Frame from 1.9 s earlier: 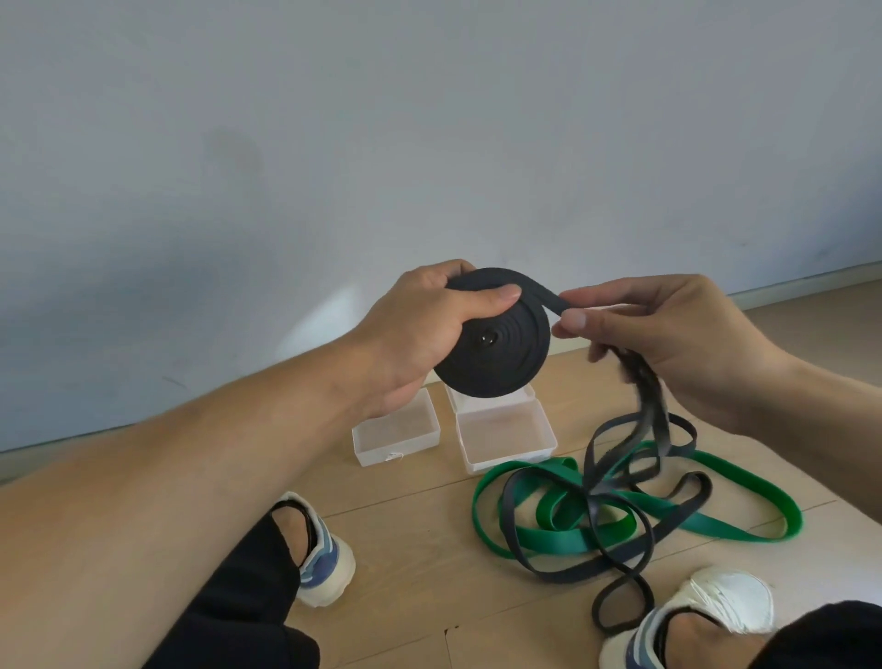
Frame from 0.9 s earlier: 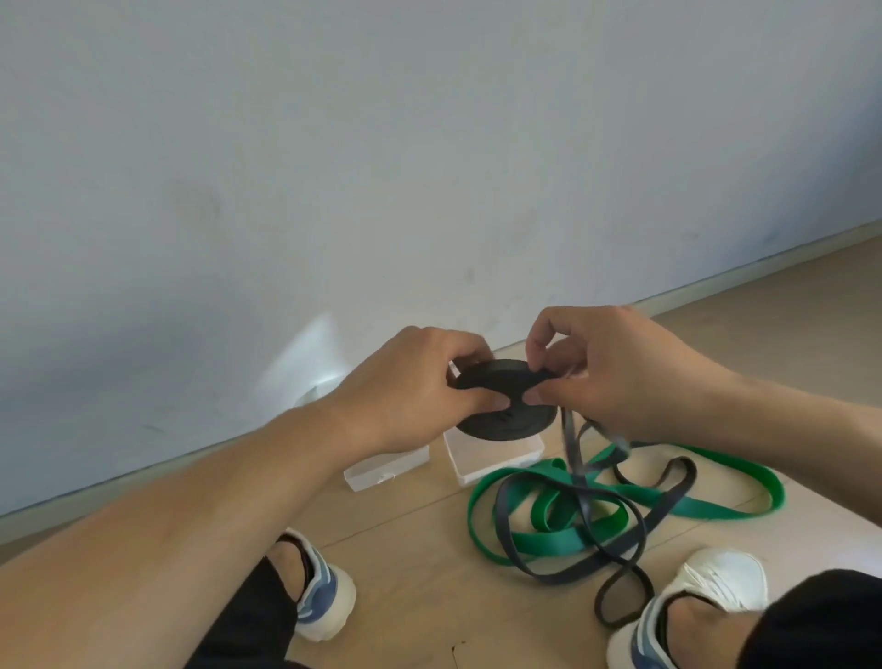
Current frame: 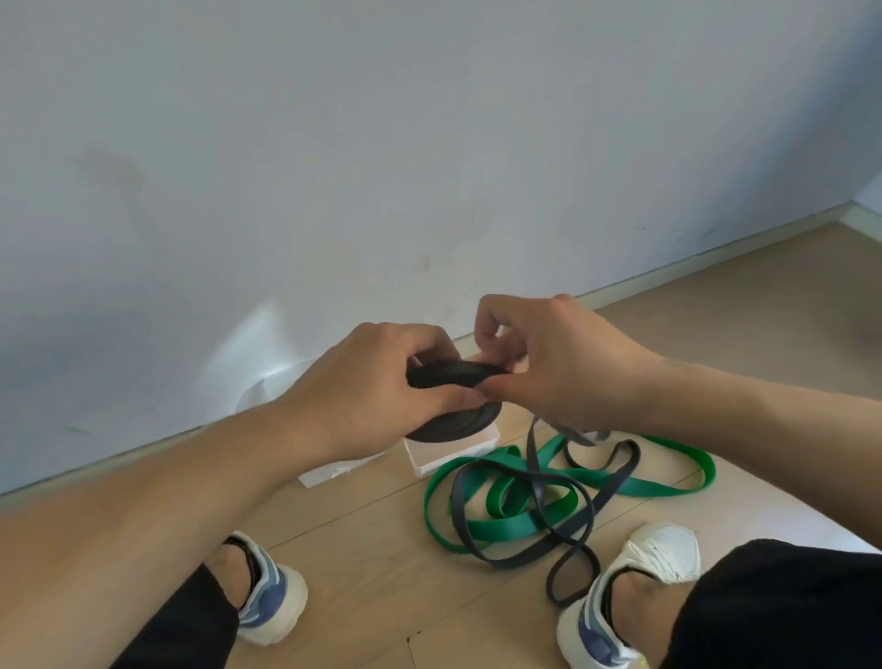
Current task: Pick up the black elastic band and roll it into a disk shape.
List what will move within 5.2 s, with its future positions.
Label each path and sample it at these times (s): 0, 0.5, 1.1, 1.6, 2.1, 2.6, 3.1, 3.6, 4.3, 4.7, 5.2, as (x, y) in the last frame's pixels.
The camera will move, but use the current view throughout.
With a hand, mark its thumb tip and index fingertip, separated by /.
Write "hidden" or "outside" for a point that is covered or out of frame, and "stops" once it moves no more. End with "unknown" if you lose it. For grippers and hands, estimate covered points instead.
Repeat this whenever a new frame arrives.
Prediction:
thin black elastic band: (455, 400) (435, 361) (446, 412) (438, 400) (435, 382) (432, 372) (454, 421) (403, 355) (369, 361) (398, 309) (435, 295)
left hand: (484, 391)/(461, 378) (423, 301)/(429, 314) (483, 366)/(467, 361) (465, 343)/(450, 354) (448, 317)/(441, 332) (431, 299)/(426, 322) (481, 361)/(459, 379) (388, 290)/(384, 329) (368, 293)/(372, 326) (357, 251)/(377, 281) (379, 268)/(419, 272)
right hand: (471, 386)/(495, 358) (468, 343)/(502, 327) (464, 378)/(487, 356) (474, 361)/(492, 347) (468, 369)/(500, 349) (471, 384)/(492, 354) (473, 397)/(482, 360) (533, 331)/(505, 326) (539, 311)/(528, 298) (505, 331)/(481, 311) (484, 295)/(489, 262)

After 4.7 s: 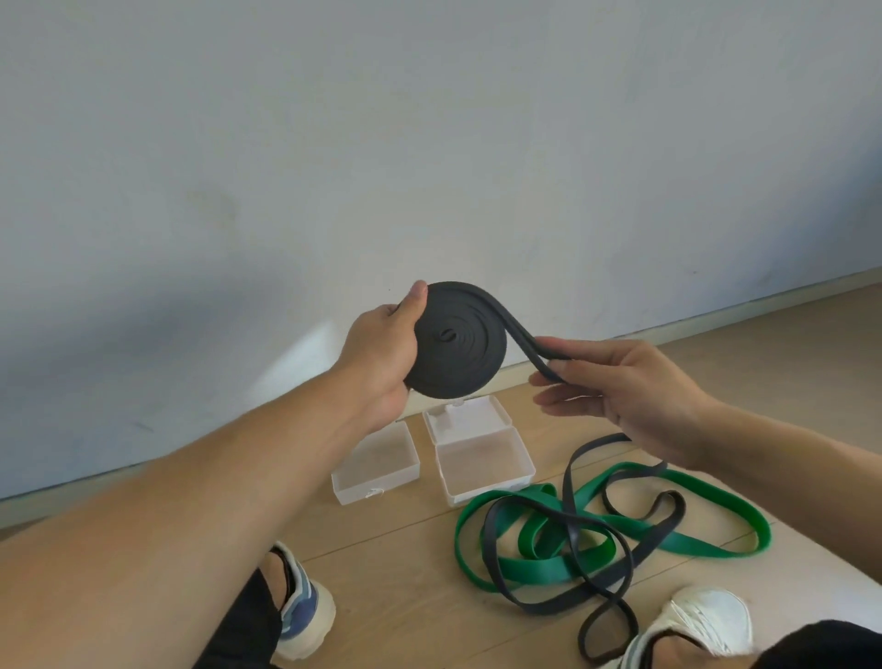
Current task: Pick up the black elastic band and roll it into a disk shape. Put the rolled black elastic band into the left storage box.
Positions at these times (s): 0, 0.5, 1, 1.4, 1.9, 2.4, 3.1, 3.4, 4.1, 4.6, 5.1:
thin black elastic band: (455, 339) (493, 329) (480, 373) (403, 350) (371, 454) (360, 457) (359, 458) (357, 458) (359, 462) (360, 463) (364, 470)
left hand: (422, 283)/(437, 312) (442, 301)/(477, 306) (447, 324)/(464, 341) (365, 313)/(386, 331) (338, 455)/(331, 437) (368, 480)/(333, 459) (373, 481)/(344, 464) (359, 481)/(346, 461) (357, 483)/(338, 449) (355, 486)/(341, 460) (344, 491)/(359, 453)
right hand: (557, 369)/(534, 347) (540, 332)/(546, 301) (520, 348)/(512, 324) (422, 326)/(427, 310) (383, 443)/(390, 439) (370, 444)/(376, 451) (360, 471)/(363, 455) (362, 477)/(366, 467) (377, 471)/(369, 469) (378, 470)/(374, 472) (375, 466)/(376, 449)

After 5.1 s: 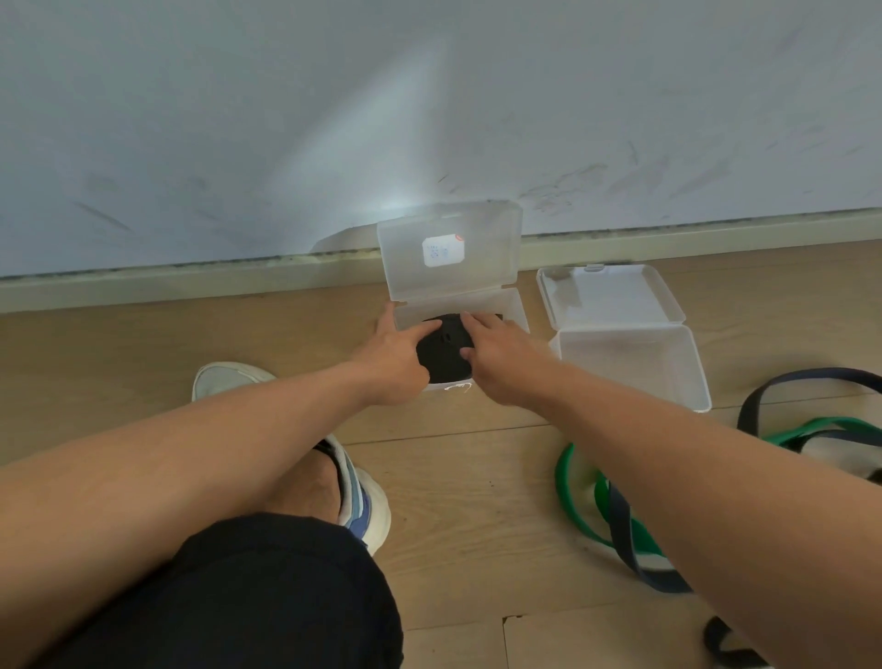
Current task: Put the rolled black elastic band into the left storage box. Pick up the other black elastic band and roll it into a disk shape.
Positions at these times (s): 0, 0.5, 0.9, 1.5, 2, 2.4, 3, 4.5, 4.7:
thin black elastic band: (445, 348) (447, 349) (460, 365) stops
wide black elastic band: (765, 428) (765, 428) (765, 428) (763, 519) outside outside outside outside outside
left hand: (413, 370)/(436, 317) (419, 354)/(433, 318) (634, 275)/(624, 224) outside/(859, 454) outside unknown
right hand: (463, 346)/(463, 317) (474, 345)/(470, 316) (685, 398)/(669, 366) (613, 590)/(630, 531) outside unknown

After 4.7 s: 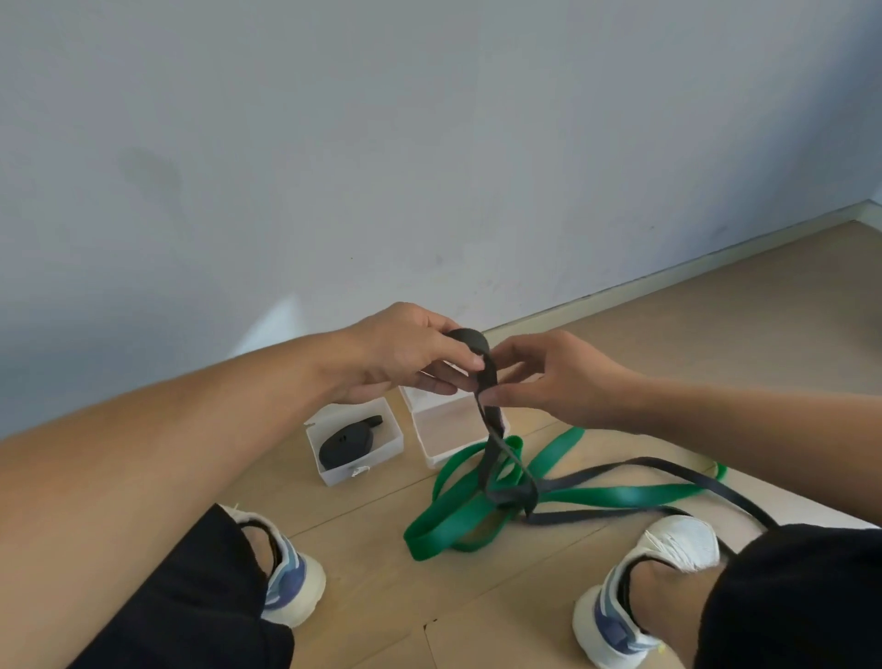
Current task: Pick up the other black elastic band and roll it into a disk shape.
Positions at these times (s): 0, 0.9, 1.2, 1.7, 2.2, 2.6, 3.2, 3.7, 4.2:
wide black elastic band: (499, 455) (503, 450) (507, 434) (514, 429) (524, 430) (519, 428) (587, 456) (531, 383) (491, 338)
left hand: (481, 369)/(485, 362) (479, 342)/(477, 356) (484, 310)/(486, 331) (523, 332)/(503, 352) (513, 345)/(500, 361) (513, 322)/(508, 341) (547, 311)/(543, 355) (500, 313)/(516, 337) (478, 329)/(480, 338)
right hand: (481, 396)/(480, 375) (466, 382)/(466, 361) (479, 344)/(474, 321) (484, 345)/(477, 311) (486, 354)/(474, 324) (485, 350)/(474, 301) (509, 345)/(572, 303) (479, 346)/(472, 302) (467, 342)/(447, 314)

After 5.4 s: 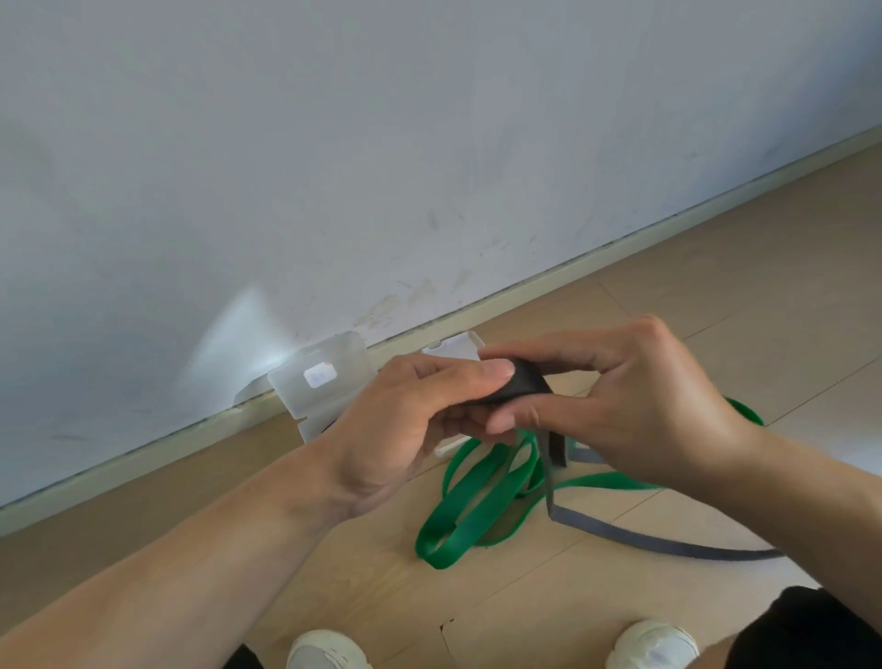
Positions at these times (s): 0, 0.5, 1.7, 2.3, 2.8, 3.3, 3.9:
wide black elastic band: (524, 386) (513, 397) (524, 396) (527, 393) (527, 410) (516, 413) (502, 401)
left hand: (503, 379)/(526, 410) (529, 396)/(536, 406) (505, 372)/(555, 411) (519, 376)/(560, 406) (516, 390)/(543, 426) (553, 419)/(543, 435) (535, 411)/(535, 421)
right hand: (495, 427)/(476, 355) (495, 410)/(479, 382) (491, 440)/(480, 398) (491, 434)/(475, 391) (482, 459)/(471, 405) (491, 440)/(486, 423) (499, 414)/(486, 410)

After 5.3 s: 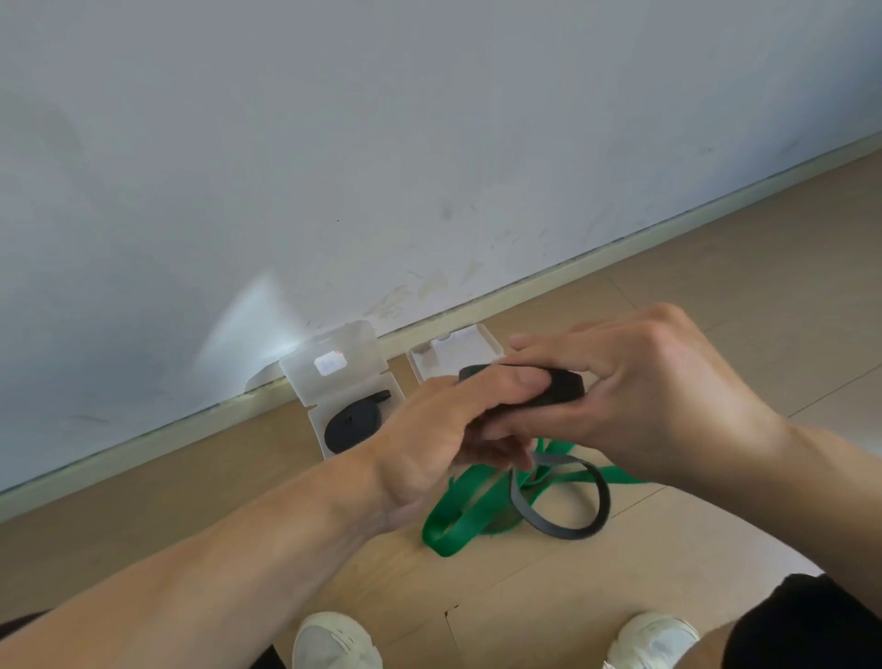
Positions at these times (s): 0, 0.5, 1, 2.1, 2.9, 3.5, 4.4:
wide black elastic band: (531, 386) (542, 348) (523, 352) (529, 365) (529, 358) (511, 371) (490, 335)
left hand: (541, 383)/(555, 416) (533, 324)/(598, 371) (514, 314)/(585, 375) (512, 330)/(562, 370) (504, 316)/(555, 368) (550, 360)/(544, 376) (444, 274)/(540, 346)
right hand: (493, 415)/(503, 391) (497, 391)/(486, 327) (512, 396)/(506, 353) (511, 413)/(494, 359) (523, 399)/(497, 345) (497, 404)/(495, 375) (507, 391)/(494, 342)

